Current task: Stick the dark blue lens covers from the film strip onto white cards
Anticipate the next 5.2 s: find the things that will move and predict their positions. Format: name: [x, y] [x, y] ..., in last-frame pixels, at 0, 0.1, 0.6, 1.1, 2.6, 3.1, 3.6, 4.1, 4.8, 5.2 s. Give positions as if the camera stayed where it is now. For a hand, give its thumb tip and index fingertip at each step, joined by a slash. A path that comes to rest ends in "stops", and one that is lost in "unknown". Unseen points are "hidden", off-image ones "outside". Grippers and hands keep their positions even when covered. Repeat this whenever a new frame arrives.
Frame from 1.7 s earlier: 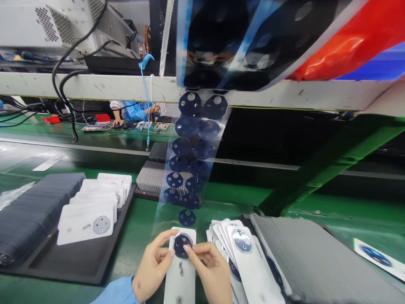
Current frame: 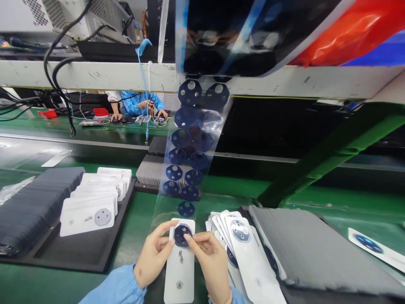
white phone back card: [180, 262] [180, 262] [179, 262] [180, 266] hidden hidden [252, 259] stops
dark blue round lens cover: [182, 236] [182, 236] [183, 236] [181, 235] hidden hidden [234, 226] stops
white phone back card: [87, 217] [87, 217] [87, 217] [87, 217] [87, 217] [89, 221] [85, 220] [144, 240] [161, 250] [155, 253]
dark blue round lens cover: [186, 209] [186, 209] [186, 209] [186, 209] [186, 209] [186, 209] [186, 209] [193, 230] [190, 226] [185, 228]
clear film strip of lens covers: [189, 152] [189, 152] [189, 152] [189, 152] [189, 152] [189, 152] [189, 152] [191, 164] stops
left hand: [177, 238]/[178, 224] [177, 238]/[179, 224] [178, 239]/[180, 226] [178, 240]/[174, 226] [141, 254]/[144, 236] [94, 234]/[96, 212] [91, 210]/[89, 203] [150, 220]/[155, 213] [171, 223]/[165, 227] [169, 222]/[165, 226]
right hand: [188, 237]/[194, 242] [187, 237]/[193, 242] [186, 238]/[193, 243] [185, 240]/[198, 234] unknown

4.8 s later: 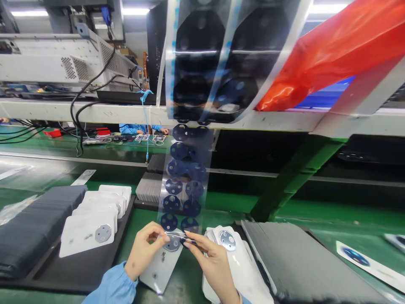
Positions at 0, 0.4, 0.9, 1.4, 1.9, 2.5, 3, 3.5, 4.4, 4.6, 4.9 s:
white phone back card: [161, 262] [155, 268] [156, 277] [158, 271] [157, 263] [145, 237] [178, 273] [178, 271] stops
dark blue round lens cover: [187, 240] [183, 244] [184, 254] [183, 251] [182, 250] [187, 248] [182, 249] stops
left hand: [169, 236]/[164, 241] [168, 237]/[164, 241] [171, 246]/[167, 249] [170, 241]/[166, 243] [165, 233]/[162, 236] [140, 224]/[137, 219] [175, 248]/[167, 228] [174, 249]/[172, 230] stops
right hand: [186, 242]/[184, 235] [183, 243]/[186, 232] [180, 252]/[181, 237] [181, 249]/[179, 246] [186, 250]/[184, 255] [191, 245]/[196, 245] [184, 246]/[189, 247] stops

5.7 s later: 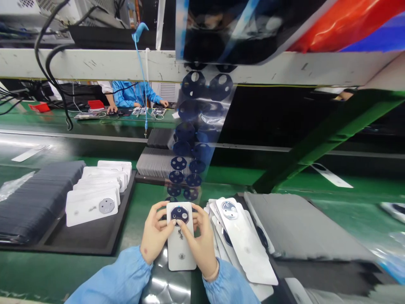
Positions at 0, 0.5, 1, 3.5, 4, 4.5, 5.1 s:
white phone back card: [181, 236] [187, 246] [189, 241] hidden hidden hidden hidden
dark blue round lens cover: [180, 215] [185, 223] [188, 223] hidden hidden hidden hidden
stack of phone back cards: [238, 247] [238, 247] [238, 247] [207, 230] [195, 229] [200, 233] [203, 236]
left hand: [177, 218]/[167, 205] [185, 227]/[174, 211] [182, 223]/[177, 212] [213, 213]/[196, 207] [190, 210]/[180, 204] [190, 222]/[183, 216] [189, 199]/[187, 191]
right hand: [183, 219]/[192, 205] [187, 214]/[192, 209] [177, 254]/[195, 220] [205, 230]/[209, 215] [195, 227]/[198, 211] [199, 234]/[211, 213] [202, 241]/[212, 213]

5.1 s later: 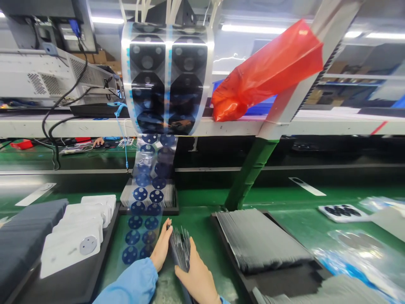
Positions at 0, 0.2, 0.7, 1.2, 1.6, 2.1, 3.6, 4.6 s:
stack of phone back cards: [182, 262] [186, 263] [184, 268] [187, 272] [187, 276] [184, 274] [181, 281] [180, 279]
left hand: [170, 226]/[169, 218] [178, 223]/[179, 223] [185, 228]/[189, 224] [189, 231]/[189, 237] [189, 231]/[188, 238] [187, 231]/[193, 230] [186, 233]/[194, 239] [181, 224]/[192, 241]
right hand: [183, 267]/[191, 237] [184, 264]/[194, 238] [179, 259]/[191, 237] [189, 296]/[203, 255] [199, 284]/[193, 269] outside/[197, 260] outside/[192, 264] outside/[189, 267]

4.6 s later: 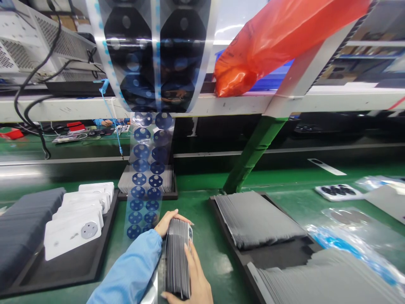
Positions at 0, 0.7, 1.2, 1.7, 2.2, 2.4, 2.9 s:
stack of phone back cards: [178, 258] [177, 256] [176, 257] [182, 258] [186, 258] [189, 258] [184, 260]
right hand: [166, 290]/[187, 247] [175, 297]/[180, 248] [158, 293]/[181, 244] [179, 287]/[183, 246] [188, 286]/[187, 248] [190, 295]/[193, 245] [171, 246]/[187, 224]

